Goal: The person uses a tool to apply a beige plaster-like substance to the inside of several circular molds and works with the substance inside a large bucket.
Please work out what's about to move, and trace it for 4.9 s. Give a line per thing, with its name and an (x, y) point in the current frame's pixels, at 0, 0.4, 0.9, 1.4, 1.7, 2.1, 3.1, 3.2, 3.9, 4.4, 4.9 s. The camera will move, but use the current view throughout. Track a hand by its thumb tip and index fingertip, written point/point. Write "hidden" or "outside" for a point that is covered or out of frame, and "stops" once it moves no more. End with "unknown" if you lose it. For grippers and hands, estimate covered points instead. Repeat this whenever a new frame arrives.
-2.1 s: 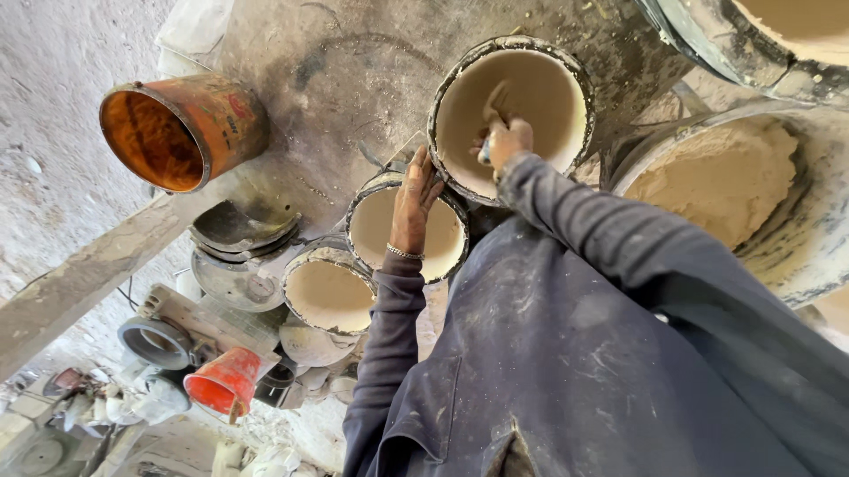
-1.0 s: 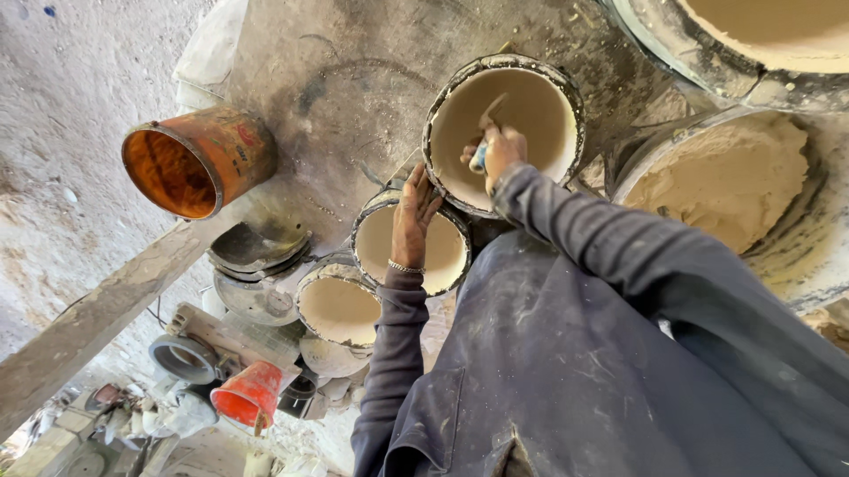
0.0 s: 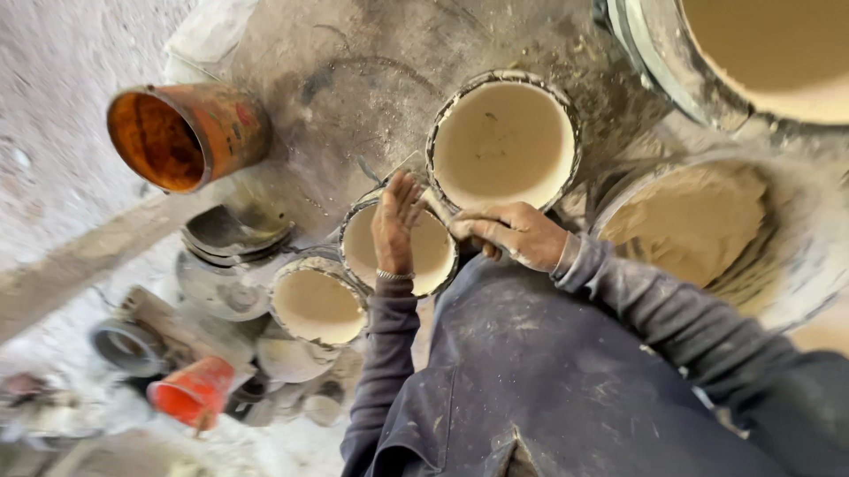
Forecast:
small blue-handled plastering spoon: (451, 220) (532, 153) (516, 122) (512, 125) (512, 117) (504, 156) (536, 187) (504, 168) (535, 199) (499, 173) (505, 197)
left hand: (387, 192)/(400, 172) (454, 248)/(459, 233) (484, 242)/(470, 215) (492, 242)/(476, 213) stops
right hand: (470, 220)/(457, 214) (530, 163)/(529, 146) (540, 133)/(536, 127) (537, 137)/(541, 135) (541, 131)/(552, 123) (503, 156)/(507, 154) (521, 181)/(538, 183) (503, 171)/(514, 173) (515, 197)/(522, 199) (492, 180)/(497, 168) (504, 188)/(504, 194)

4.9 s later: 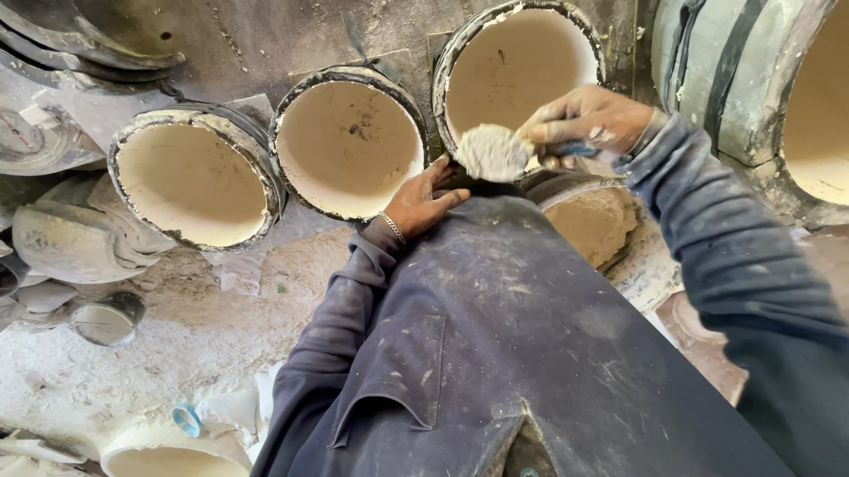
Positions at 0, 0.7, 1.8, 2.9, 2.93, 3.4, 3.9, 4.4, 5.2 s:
small blue-handled plastering spoon: (524, 146) (480, 124) (467, 130) (464, 115) (466, 113) (486, 109) (470, 82) (813, 208) (479, 113)
left hand: (468, 195)/(453, 153) (469, 198)/(448, 162) (459, 201)/(445, 159) (460, 195)/(443, 158) (462, 195)/(445, 158) (461, 195)/(443, 161) (467, 199)/(452, 165) (456, 207)/(442, 168) (459, 194)/(437, 145)
right hand: (534, 135)/(519, 143) (477, 122)/(479, 117) (460, 112)/(461, 106) (456, 96)/(457, 93) (462, 97)/(457, 93) (484, 96)/(485, 98) (478, 64)/(470, 62) (796, 202)/(736, 230) (490, 125)/(482, 113)

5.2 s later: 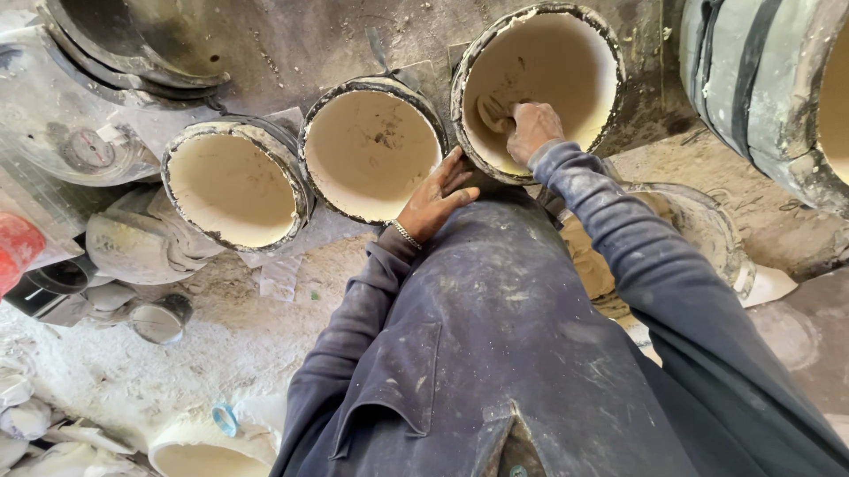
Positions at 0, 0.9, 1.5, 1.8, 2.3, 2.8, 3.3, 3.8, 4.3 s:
small blue-handled plastering spoon: (501, 117) (522, 122) (518, 161) (543, 148) (529, 132) (610, 180) (634, 300) (556, 312) (478, 298)
left hand: (477, 193)/(457, 147) (473, 194)/(456, 154) (473, 198)/(459, 157) (466, 206)/(460, 168) (448, 222)/(448, 191) (451, 233)/(452, 201) (402, 262)/(400, 246) (382, 302)/(378, 291) (382, 296)/(380, 291)
right hand: (512, 128)/(505, 117) (524, 126)/(521, 116) (516, 152)/(508, 151) (557, 147)/(543, 146) (540, 132)/(542, 128) (633, 185)/(609, 171) (636, 309)/(624, 296) (562, 319)/(559, 312) (469, 302)/(477, 293)

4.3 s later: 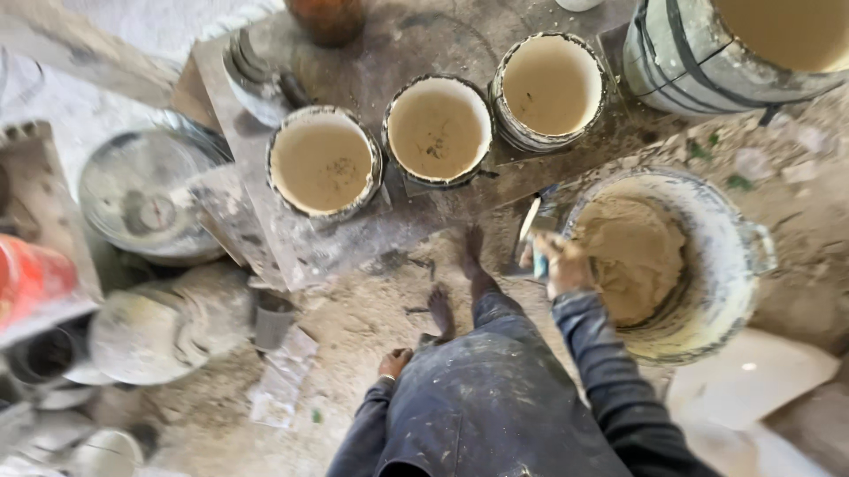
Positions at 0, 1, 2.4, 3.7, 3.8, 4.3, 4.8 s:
small blue-handled plastering spoon: (535, 236) (508, 72) (579, 326) hidden hidden (454, 160) (450, 142)
left hand: (416, 344)/(411, 347) (413, 275)/(410, 279) (417, 324)/(412, 323) (436, 206)/(449, 200) (435, 214)/(449, 211) (407, 269)/(414, 266) (416, 266)/(421, 262)
right hand: (528, 236)/(532, 236) (504, 77)/(505, 76) (585, 331)/(589, 320) (457, 124)/(467, 125) (449, 114)/(463, 116) (454, 157)/(460, 155) (446, 135)/(452, 135)

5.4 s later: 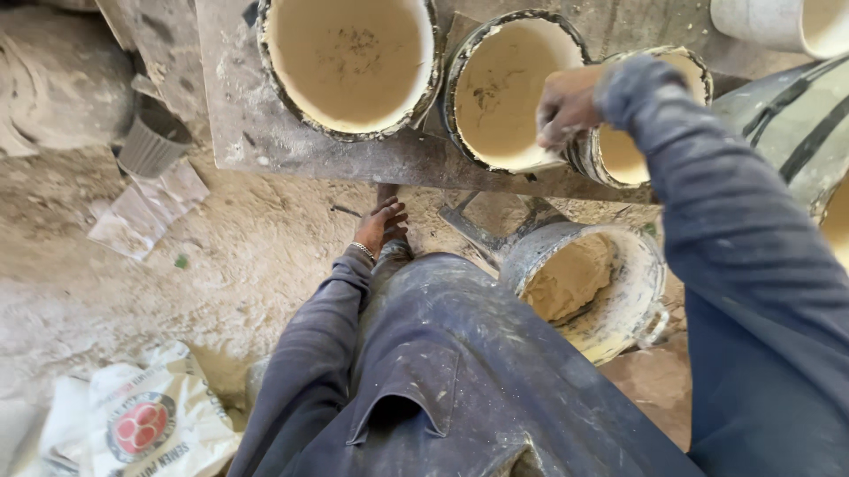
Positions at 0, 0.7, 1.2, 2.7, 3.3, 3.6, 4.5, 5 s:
small blue-handled plastering spoon: (547, 154) (577, 358) (561, 309) (600, 282) (601, 295) (563, 293) (550, 321) (559, 322)
left hand: (397, 206)/(399, 199) (457, 264)/(449, 250) (460, 325)/(447, 300) (495, 316)/(486, 314) (486, 308)/(477, 301) (495, 305)/(477, 290) (511, 329)/(514, 309) (538, 330)/(520, 326)
right hand: (540, 144)/(550, 155) (582, 359)/(582, 356) (565, 305)/(564, 307) (609, 281)/(603, 283) (606, 295)/(591, 299) (564, 299)/(562, 299) (556, 321)/(556, 316) (566, 329)/(567, 326)

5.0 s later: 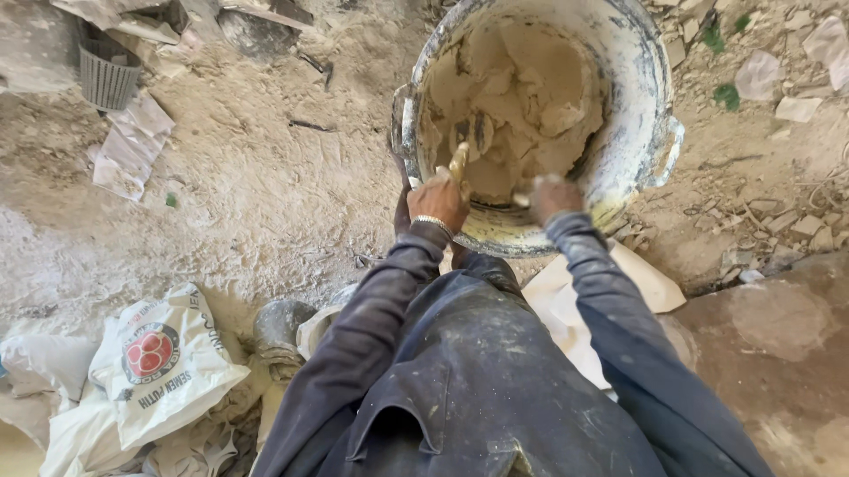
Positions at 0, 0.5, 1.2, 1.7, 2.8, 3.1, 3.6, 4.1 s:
small blue-handled plastering spoon: (527, 197) (500, 199) (404, 180) (457, 221) (456, 168) (471, 145) (451, 143) outside
wooden-handled metal trowel: (463, 151) (528, 132) (507, 186) (461, 204) (461, 204) hidden hidden hidden
left hand: (469, 192)/(449, 194) (485, 220)/(470, 184) (444, 206)/(418, 205) (464, 225)/(461, 214) (406, 155)/(405, 141) (404, 153)/(404, 139) (377, 164)/(373, 153) (185, 15)/outside
right hand: (536, 205)/(541, 203) (506, 162)/(529, 163) (502, 196)/(514, 202) (510, 206)/(522, 205) (463, 151)/(463, 177) (454, 125)/(460, 151) (442, 124)/(445, 147) outside

